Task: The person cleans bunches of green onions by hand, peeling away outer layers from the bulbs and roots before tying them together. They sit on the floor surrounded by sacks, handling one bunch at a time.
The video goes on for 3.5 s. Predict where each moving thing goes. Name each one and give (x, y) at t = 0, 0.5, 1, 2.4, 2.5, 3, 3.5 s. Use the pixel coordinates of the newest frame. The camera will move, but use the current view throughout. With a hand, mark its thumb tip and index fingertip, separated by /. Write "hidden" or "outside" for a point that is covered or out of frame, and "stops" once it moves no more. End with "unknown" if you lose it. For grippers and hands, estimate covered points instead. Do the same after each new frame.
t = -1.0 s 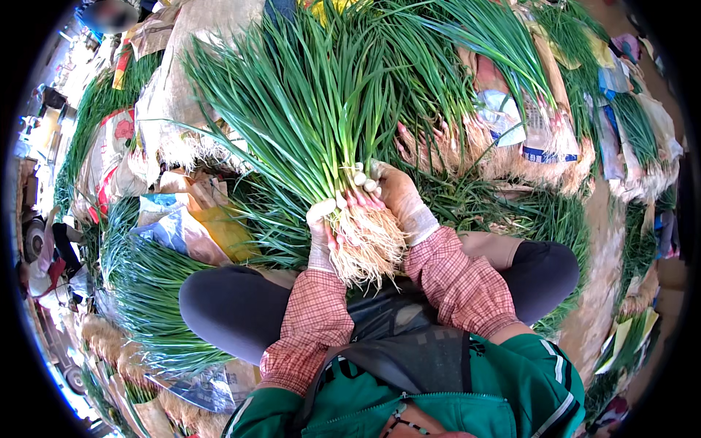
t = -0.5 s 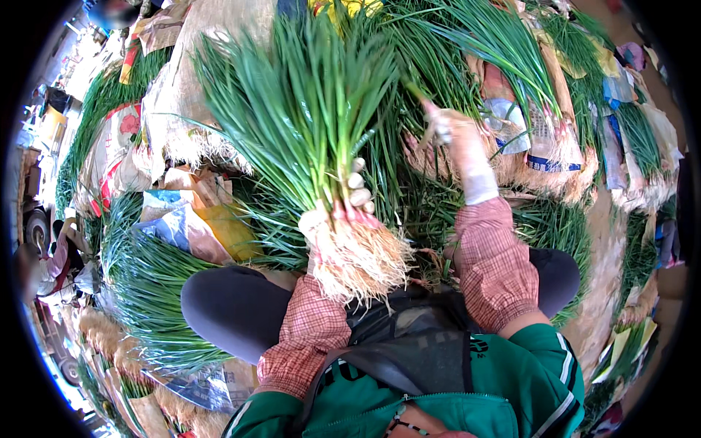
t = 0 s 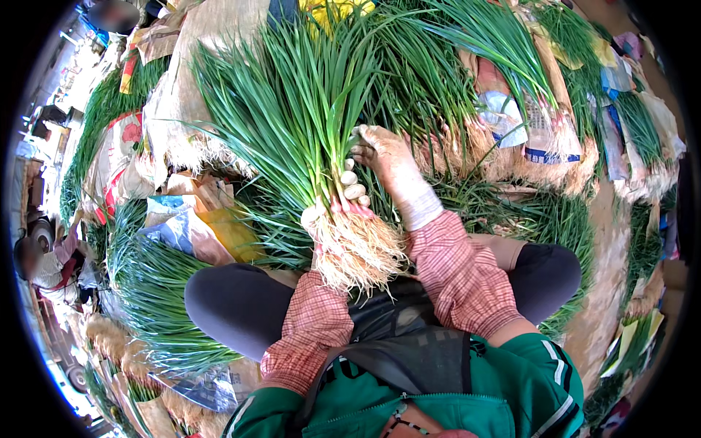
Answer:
single green onion: hidden hidden hidden (392, 119) (381, 143) hidden hidden
left hand: (315, 207)/(347, 161) (311, 205)/(341, 161) (326, 206)/(355, 164) (339, 198)/(359, 160) (338, 200)/(359, 165) (349, 196)/(368, 181) (322, 167)/(360, 134)
right hand: (372, 128)/(362, 133) (378, 165)/(384, 158) (378, 131)/(374, 131) (400, 174)/(396, 182) (394, 173)/(392, 189) (388, 166)/(382, 171) (366, 249)/(366, 179)

